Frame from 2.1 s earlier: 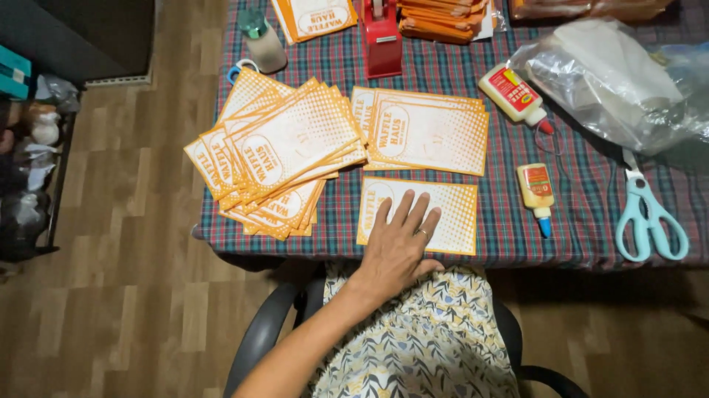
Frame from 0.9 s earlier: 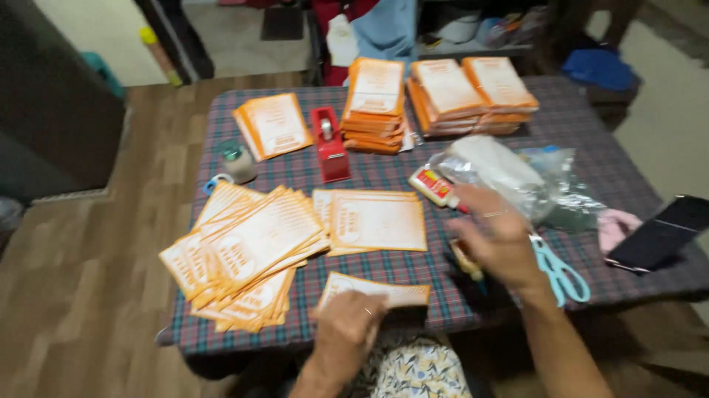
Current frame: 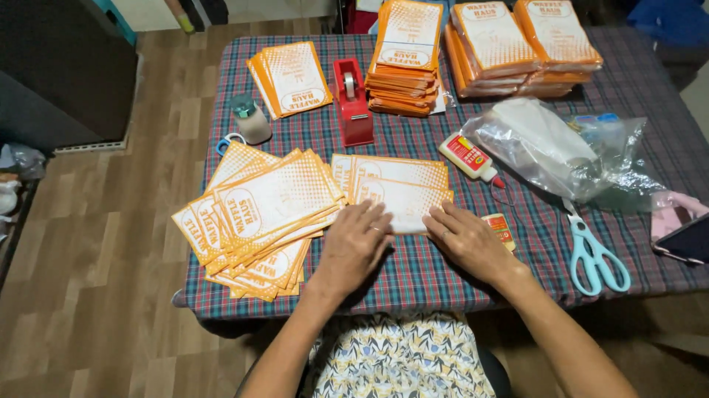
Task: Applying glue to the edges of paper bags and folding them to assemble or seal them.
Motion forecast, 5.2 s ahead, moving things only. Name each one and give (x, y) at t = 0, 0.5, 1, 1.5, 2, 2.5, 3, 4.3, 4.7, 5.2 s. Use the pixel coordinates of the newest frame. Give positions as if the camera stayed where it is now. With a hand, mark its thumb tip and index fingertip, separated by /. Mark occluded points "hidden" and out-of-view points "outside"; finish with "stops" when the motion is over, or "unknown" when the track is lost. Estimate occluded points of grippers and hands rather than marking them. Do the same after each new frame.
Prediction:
small yellow glue bottle with blue tip: (500, 231) (500, 231) (500, 231) (500, 231) (495, 234) (503, 246) (475, 228) (387, 296) (487, 246) (490, 236)
orange and white Waffle Haus paper bag: (403, 207) (403, 255) (409, 256) (399, 268) (398, 267) (394, 254) (397, 256) (397, 245) (396, 261) (399, 264)
left hand: (396, 240)/(390, 221) (403, 282)/(412, 270) (408, 287)/(397, 282) (443, 303)/(438, 284) (424, 277)/(407, 301) (430, 278)/(419, 236) (431, 281)/(418, 244) (415, 256)/(418, 258) (424, 283)/(427, 282) (384, 310)/(389, 295)
right hand: (430, 234)/(426, 224) (458, 268)/(444, 253) (482, 276)/(474, 270) (443, 286)/(423, 252) (491, 252)/(514, 222) (500, 255)/(519, 228) (473, 235)/(486, 224) (382, 299)/(390, 289) (488, 248)/(505, 224) (468, 264)/(469, 254)

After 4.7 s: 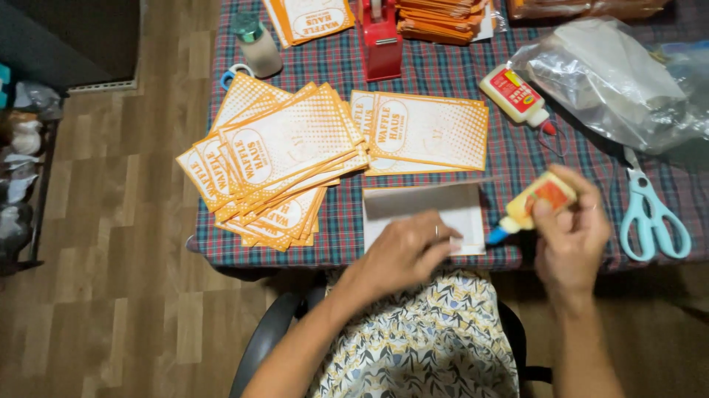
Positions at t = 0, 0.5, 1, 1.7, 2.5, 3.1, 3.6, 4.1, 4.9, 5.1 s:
orange and white Waffle Haus paper bag: (423, 216) (427, 219) (424, 221) (425, 223) (419, 247) (297, 142) stops
orange and white Waffle Haus paper bag: (429, 130) (429, 130) (429, 130) (429, 130) (431, 135) (433, 209) (432, 206) (430, 216) (426, 207) (426, 205)
left hand: (455, 241)/(458, 240) (407, 267)/(415, 252) (392, 266)/(408, 253) (445, 223)/(447, 200) (391, 282)/(430, 236) (418, 233)/(404, 210) (423, 240)/(416, 238) (498, 282)/(482, 276) (458, 227)/(445, 189) (458, 236)/(444, 191)
right hand: (533, 205)/(558, 177) (506, 221)/(509, 211) (479, 258)/(473, 246) (478, 253)/(468, 195) (463, 179)/(447, 152) (467, 249)/(446, 233) (518, 228)/(505, 229) (494, 227)/(467, 206) (529, 205)/(543, 184) (510, 203)/(520, 189)

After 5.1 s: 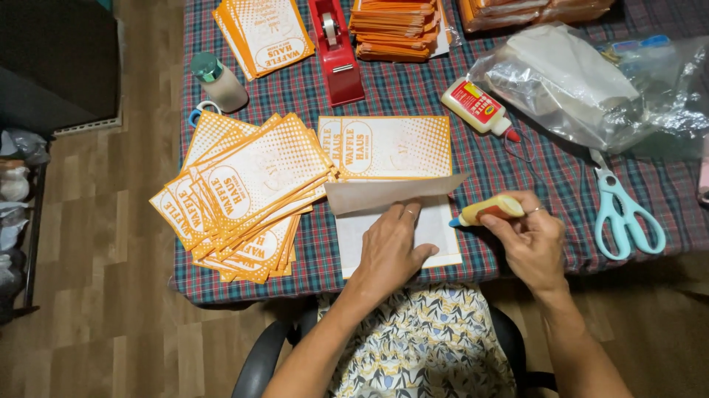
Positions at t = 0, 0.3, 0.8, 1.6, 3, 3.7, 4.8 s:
small yellow glue bottle with blue tip: (489, 210) (483, 188) (494, 237) (377, 273) (491, 206) stops
orange and white Waffle Haus paper bag: (397, 223) (398, 226) (398, 227) (398, 214) (398, 234) (397, 235) (238, 182)
orange and white Waffle Haus paper bag: (395, 147) (395, 147) (395, 147) (395, 147) (395, 147) (395, 147) (405, 202)
left hand: (434, 250)/(417, 206) (435, 256)/(416, 209) (438, 257)/(418, 205) (414, 221)/(423, 209) (368, 282)/(372, 267) (408, 230)/(406, 211) (243, 224)/(240, 180)
right hand: (480, 213)/(489, 198) (480, 190)/(490, 180) (489, 242)/(496, 229) (379, 275)/(381, 260) (453, 266)/(443, 254) (451, 263)/(434, 205) (466, 226)/(433, 218)

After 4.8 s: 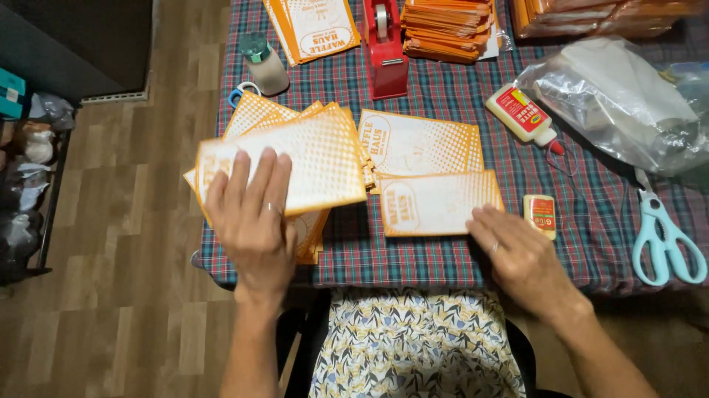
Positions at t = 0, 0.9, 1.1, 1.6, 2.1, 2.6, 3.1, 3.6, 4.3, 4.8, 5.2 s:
small yellow glue bottle with blue tip: (541, 216) (541, 216) (541, 216) (540, 217) (534, 215) (526, 190) (535, 247) (459, 265) (519, 234) (545, 218) (545, 218)
orange and white Waffle Haus paper bag: (441, 203) (435, 230) (429, 228) (423, 230) (422, 221) (425, 223) (425, 223) (423, 228) stops
left hand: (286, 208)/(289, 163) (433, 262)/(418, 260) (437, 253)/(421, 243) (457, 240)/(442, 257) (467, 246)/(457, 194) (466, 252)/(450, 207) (467, 253)/(453, 202) (442, 223)/(436, 236) (459, 244)/(460, 235) (403, 273)/(410, 261) (384, 271)/(398, 257)
right hand: (501, 234)/(469, 222) (519, 251)/(506, 247) (497, 258)/(476, 244) (522, 228)/(558, 192) (518, 226)/(534, 211) (509, 197)/(523, 188) (521, 256)/(532, 245) (442, 268)/(449, 257) (525, 232)/(553, 212) (500, 265)/(498, 253) (482, 274)/(473, 260)

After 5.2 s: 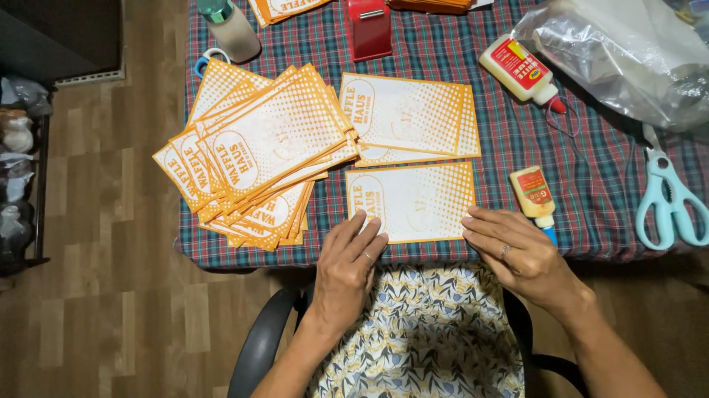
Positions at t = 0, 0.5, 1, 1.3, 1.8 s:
orange and white Waffle Haus paper bag: (411, 203) (412, 204) (408, 204) (411, 210) (248, 133)
orange and white Waffle Haus paper bag: (404, 115) (404, 115) (404, 115) (401, 117) (422, 182)
left hand: (372, 249)/(385, 235) (430, 229)/(423, 217) (359, 199)/(342, 174) (437, 275)/(430, 203) (246, 184)/(255, 140)
right hand: (475, 248)/(464, 234) (467, 238)/(463, 174) (463, 235)/(461, 175) (435, 162)/(429, 131) (496, 195)/(465, 191)

